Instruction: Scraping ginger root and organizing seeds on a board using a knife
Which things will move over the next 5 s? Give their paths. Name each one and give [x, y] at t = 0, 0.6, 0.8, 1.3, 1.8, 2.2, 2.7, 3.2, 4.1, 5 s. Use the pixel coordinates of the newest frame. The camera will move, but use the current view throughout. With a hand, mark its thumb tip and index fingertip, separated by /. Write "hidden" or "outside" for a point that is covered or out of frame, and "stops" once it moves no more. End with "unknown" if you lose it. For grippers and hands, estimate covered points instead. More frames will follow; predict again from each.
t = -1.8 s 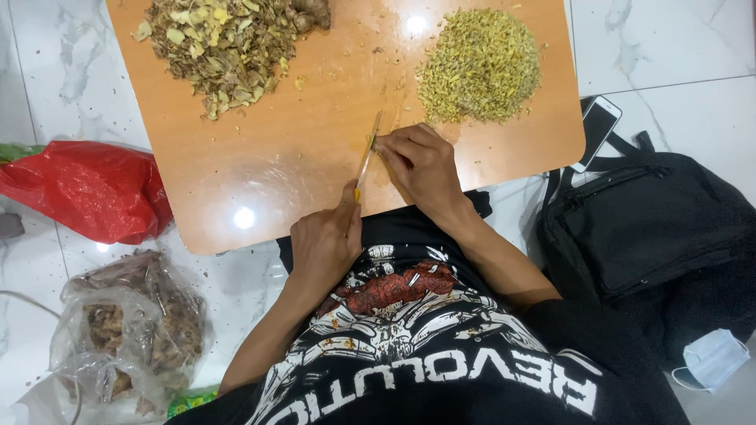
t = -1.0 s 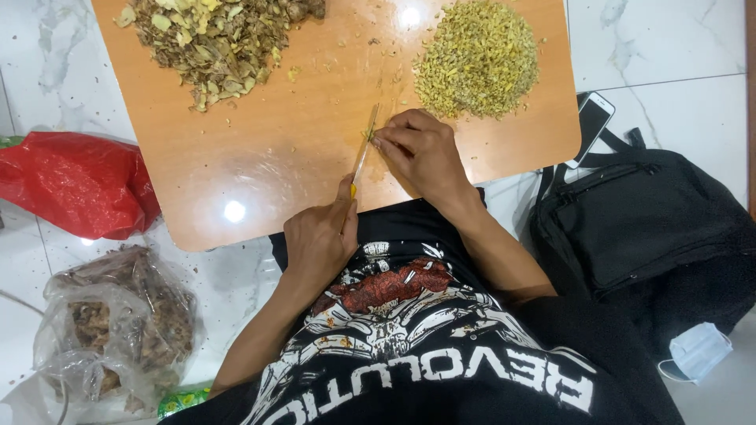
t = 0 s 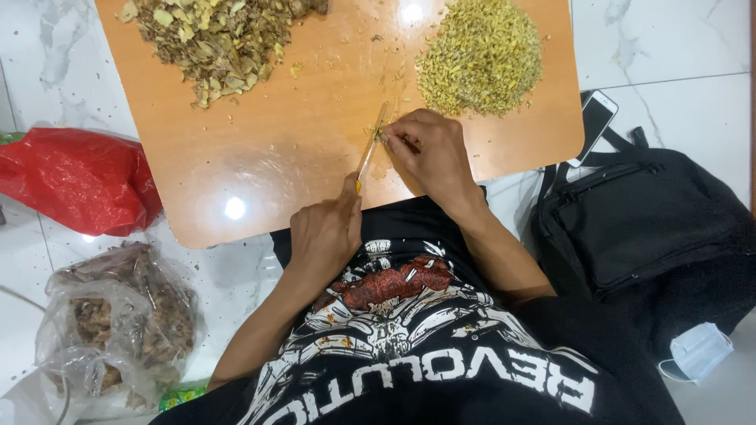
knife with yellow handle: [365, 162] [370, 160] [373, 160] [373, 160] [371, 161] [366, 163] [376, 168] [354, 168] [465, 119] [452, 78]
small bunch of cut ginger: [377, 133] [381, 134] [381, 133] [382, 134] [382, 133] [384, 133] [395, 137] [401, 136] hidden hidden
left hand: [356, 198]/[358, 169] [363, 200]/[363, 170] [360, 200]/[365, 170] [364, 201]/[366, 172] [364, 199]/[366, 167] [360, 195]/[361, 165] [369, 197]/[373, 169] [363, 205]/[352, 182] [460, 155]/[463, 121] [422, 87]/[430, 69]
right hand: [389, 139]/[389, 135] [390, 142]/[387, 140] [392, 141]/[388, 138] [391, 145]/[389, 140] [402, 140]/[391, 134] [387, 146]/[388, 120] [416, 152]/[410, 136] [405, 153]/[400, 126] [500, 61]/[486, 43] [562, 33]/[509, 29]

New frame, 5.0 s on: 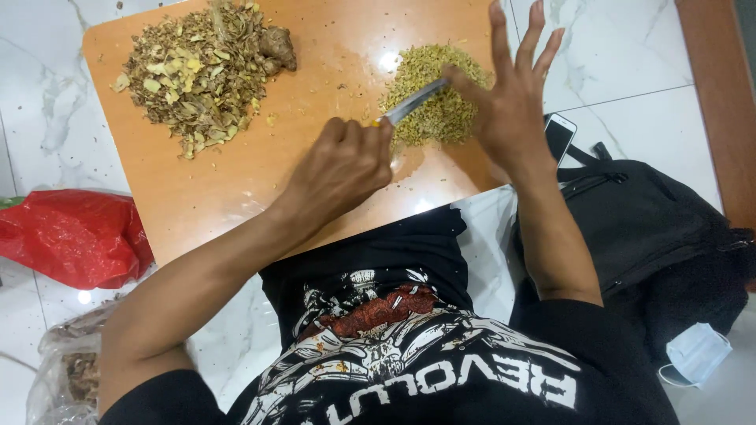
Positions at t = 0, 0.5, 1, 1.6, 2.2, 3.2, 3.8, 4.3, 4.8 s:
knife with yellow handle: [392, 116] [283, 133] [353, 101] [395, 61] [405, 27] [386, 79] [434, 97] [389, 125] [137, 122]
left hand: [368, 126]/[372, 111] [275, 168]/[273, 135] [303, 93]/[334, 84] [376, 60]/[360, 60] [367, 12]/[385, 12] [375, 112]/[383, 104] [345, 91]/[381, 67] [321, 122]/[366, 83] [110, 129]/[151, 108]
right hand: [485, 71]/[440, 72] [478, 53]/[452, 49] outside/[450, 38] [456, 15]/[443, 44] [475, 64]/[451, 65] [462, 121]/[443, 43] [461, 137]/[457, 107] [399, 169]/[390, 161] [564, 77]/[620, 50]

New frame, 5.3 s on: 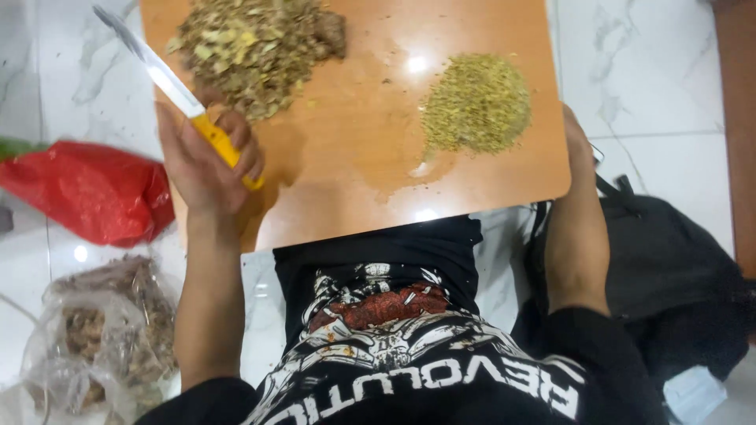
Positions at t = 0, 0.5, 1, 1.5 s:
knife with yellow handle: [184, 102] [160, 186] [168, 184] [173, 187]
left hand: [151, 118]/[209, 96] [196, 195]/[195, 193] [201, 196]/[197, 191] [200, 197]/[196, 183]
right hand: [563, 130]/[550, 127] [577, 134]/[566, 117] [534, 159]/[556, 149] [546, 125]/[563, 127]

